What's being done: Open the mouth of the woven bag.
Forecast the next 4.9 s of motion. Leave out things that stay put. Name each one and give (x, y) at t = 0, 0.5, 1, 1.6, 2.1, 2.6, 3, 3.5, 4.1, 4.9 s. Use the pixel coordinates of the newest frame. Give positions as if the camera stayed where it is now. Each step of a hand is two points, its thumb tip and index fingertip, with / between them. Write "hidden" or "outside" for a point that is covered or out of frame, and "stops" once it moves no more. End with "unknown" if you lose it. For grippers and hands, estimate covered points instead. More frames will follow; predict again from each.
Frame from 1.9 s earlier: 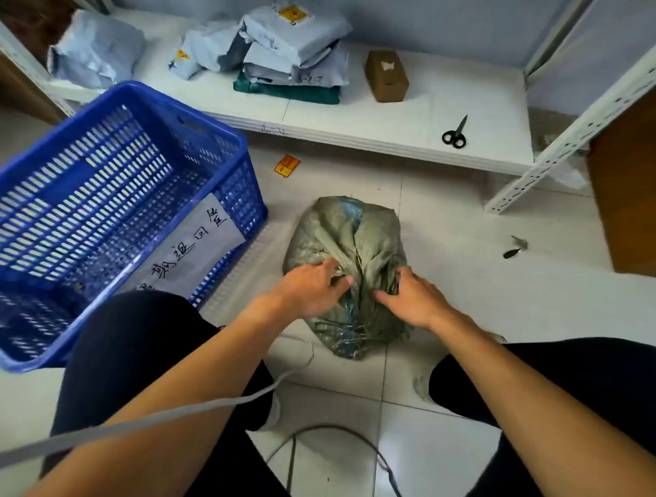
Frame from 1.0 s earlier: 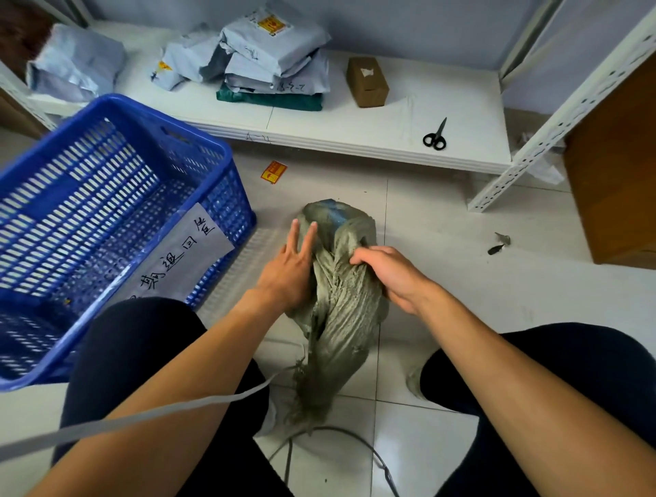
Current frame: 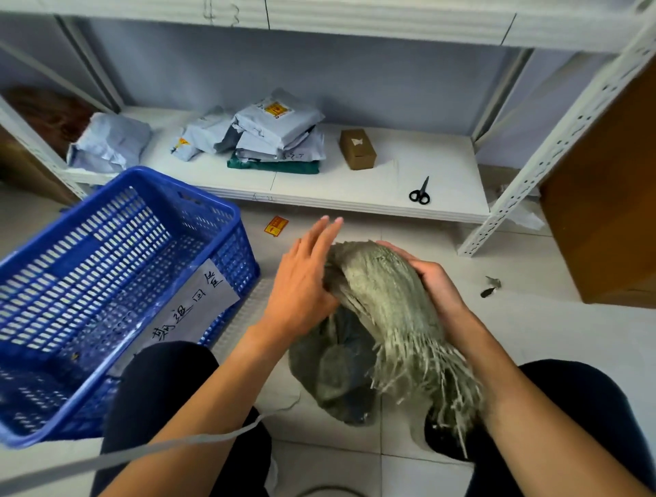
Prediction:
green woven bag: (364, 328) (360, 335) (351, 331) (350, 315) (352, 314) (357, 323) (358, 319) (371, 321) (375, 349) (360, 340)
left hand: (344, 290)/(335, 219) (390, 276)/(388, 224) (330, 167)/(344, 177) (379, 116)/(360, 63) (284, 150)/(292, 136) (253, 146)/(289, 153) (261, 171)/(272, 160) (200, 155)/(226, 165) (202, 134)/(216, 153) (184, 148)/(178, 146)
right hand: (394, 268)/(374, 248) (428, 241)/(432, 235) (351, 216)/(370, 199) (482, 37)/(454, 79) (479, 160)/(452, 186) (502, 161)/(482, 184) (596, 132)/(586, 109) (541, 134)/(552, 139) (509, 198)/(589, 227) (528, 225)/(564, 235)

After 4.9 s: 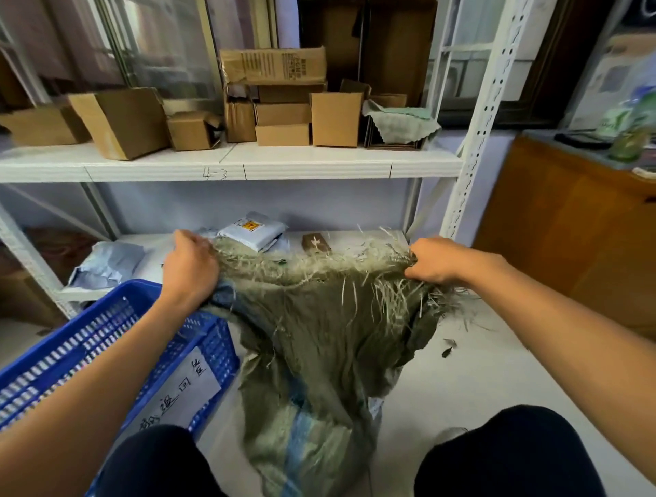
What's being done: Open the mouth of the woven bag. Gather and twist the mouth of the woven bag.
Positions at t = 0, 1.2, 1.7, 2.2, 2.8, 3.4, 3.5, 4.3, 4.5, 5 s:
green woven bag: (320, 359) (316, 371) (316, 372) (334, 360) (328, 349) (335, 358) (334, 360) (325, 333) (334, 300) (338, 331)
left hand: (204, 250)/(199, 249) (242, 277)/(211, 292) (224, 272)/(217, 272) (179, 248)/(195, 255) (189, 229)/(193, 228) (287, 301)/(257, 255) (263, 293)/(243, 260) (208, 205)/(213, 201) (238, 148)/(240, 148) (221, 215)/(224, 220)
right hand: (406, 271)/(424, 273) (392, 297)/(414, 300) (428, 279)/(433, 287) (445, 247)/(452, 254) (433, 267)/(450, 276) (438, 257)/(447, 266) (436, 257)/(445, 265) (412, 198)/(420, 209) (446, 176)/(444, 185) (455, 242)/(464, 254)

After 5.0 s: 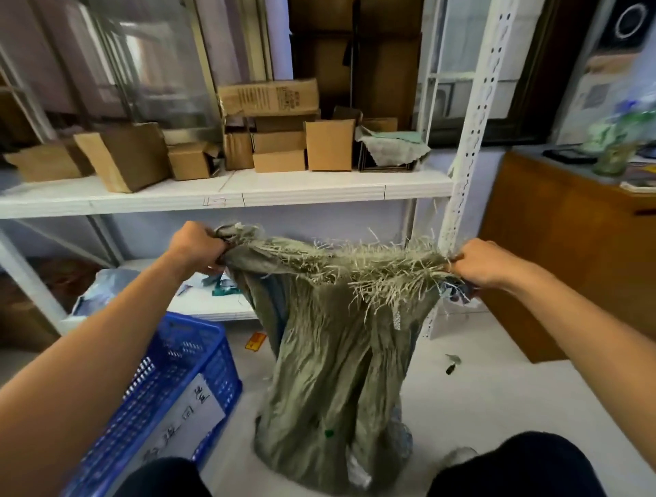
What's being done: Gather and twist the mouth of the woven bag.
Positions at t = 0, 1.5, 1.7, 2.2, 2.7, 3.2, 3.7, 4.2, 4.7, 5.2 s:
green woven bag: (336, 359) (321, 358) (323, 365) (326, 369) (323, 357) (316, 356) (315, 344) (329, 346) (327, 344) (318, 349)
left hand: (220, 248)/(224, 252) (171, 243)/(179, 238) (191, 245)/(201, 241) (176, 264)/(182, 273) (150, 254)/(165, 254) (121, 252)/(146, 252) (119, 219)/(146, 216) (127, 227)/(138, 224) (116, 252)/(135, 249) (125, 268)/(131, 267)
right hand: (447, 267)/(456, 279) (443, 271)/(441, 281) (417, 270)/(428, 280) (431, 287)/(457, 300) (464, 276)/(460, 280) (474, 268)/(470, 271) (478, 249)/(477, 257) (493, 236)/(486, 240) (496, 275)/(499, 263) (475, 265)/(467, 273)

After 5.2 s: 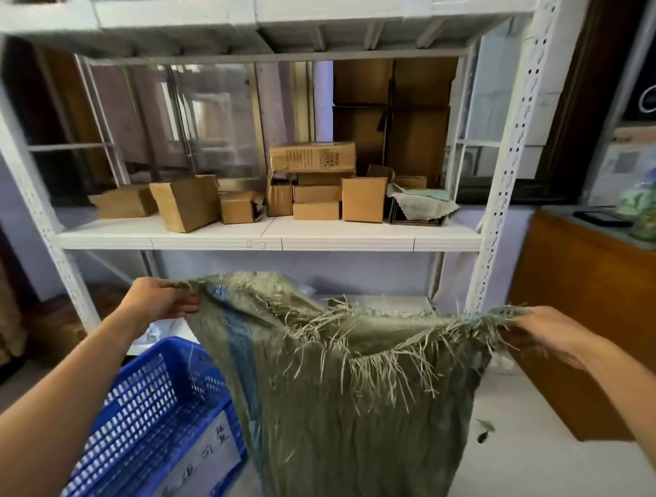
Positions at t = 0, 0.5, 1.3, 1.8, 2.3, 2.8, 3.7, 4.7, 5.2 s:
green woven bag: (348, 395) (360, 402) (359, 414) (346, 397) (354, 396) (354, 397) (361, 407) stops
left hand: (181, 301)/(186, 300) (200, 296)/(208, 307) (237, 344)/(230, 348) (212, 301)/(202, 305) (227, 295)/(229, 297) (240, 300)/(236, 294) (236, 302)/(249, 305) (254, 308)/(267, 314) (264, 316)/(263, 322)
right hand: (505, 323)/(498, 331) (508, 331)/(497, 332) (502, 340)/(517, 332) (485, 321)/(484, 318) (492, 318)/(489, 317) (471, 325)/(478, 301) (473, 318)/(458, 317) (464, 319)/(455, 323) (446, 322)/(451, 331)

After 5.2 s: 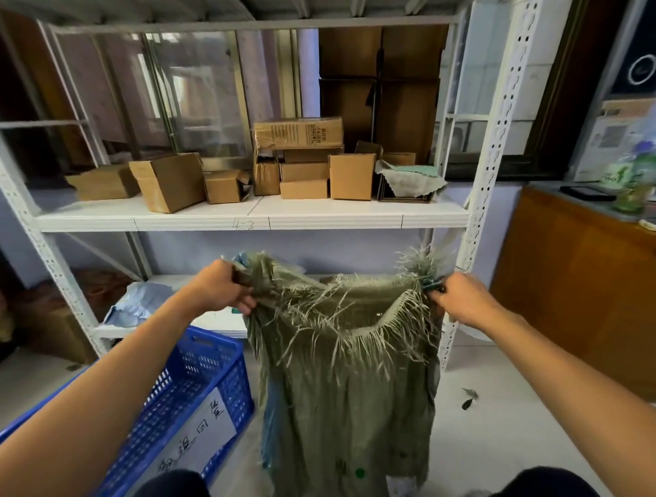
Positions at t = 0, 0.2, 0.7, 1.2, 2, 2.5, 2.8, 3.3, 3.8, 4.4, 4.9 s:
green woven bag: (343, 379) (344, 381) (344, 380) (346, 378) (348, 387) (345, 380) (347, 385) (347, 395) (351, 400) (350, 411) (349, 415)
left hand: (250, 293)/(250, 299) (256, 291)/(242, 289) (247, 300)/(242, 301) (256, 290)/(270, 291) (267, 306)/(263, 307) (271, 292)/(281, 300) (279, 308)/(284, 299) (276, 299)/(275, 298) (287, 298)/(294, 305) (278, 316)/(273, 317) (296, 322)/(289, 318)
right hand: (430, 294)/(435, 302) (425, 296)/(433, 295) (434, 305)/(436, 305) (415, 311)/(403, 309) (431, 302)/(419, 302) (408, 300)/(399, 300) (392, 308)/(414, 296) (404, 305)/(411, 304) (401, 304)/(394, 310) (397, 316)/(396, 309) (392, 319)/(385, 293)

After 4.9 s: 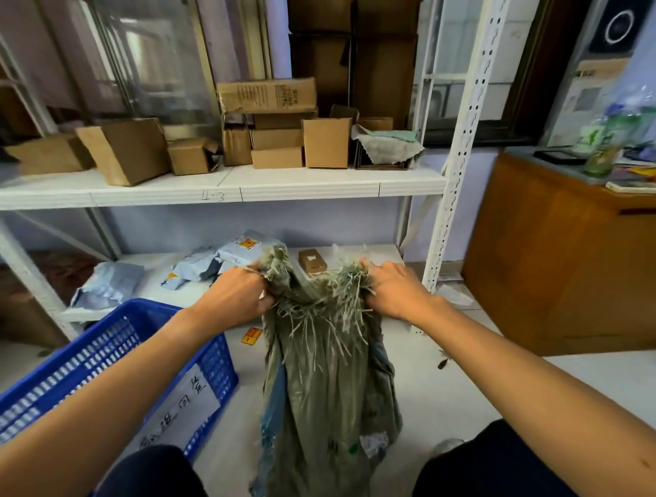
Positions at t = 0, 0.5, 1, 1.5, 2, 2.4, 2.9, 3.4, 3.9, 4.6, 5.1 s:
green woven bag: (326, 381) (320, 378) (319, 388) (314, 391) (315, 393) (316, 399) (317, 399) (317, 404) (319, 401) (320, 405) (320, 418)
left hand: (269, 294)/(263, 290) (266, 273)/(261, 282) (282, 288)/(295, 294) (278, 290)/(272, 294) (298, 303)/(289, 296) (305, 290)/(298, 293) (318, 271)/(307, 289) (326, 300)/(325, 308) (328, 291)/(319, 308) (265, 238)/(255, 224) (341, 389)/(334, 361)
right hand: (367, 286)/(360, 261) (344, 290)/(338, 295) (350, 289)/(359, 290) (342, 284)/(336, 298) (333, 301)/(341, 297) (332, 299)/(326, 315) (329, 286)/(319, 301) (327, 273)/(324, 292) (301, 320)/(306, 321) (309, 320)/(319, 337) (307, 323)/(317, 326)

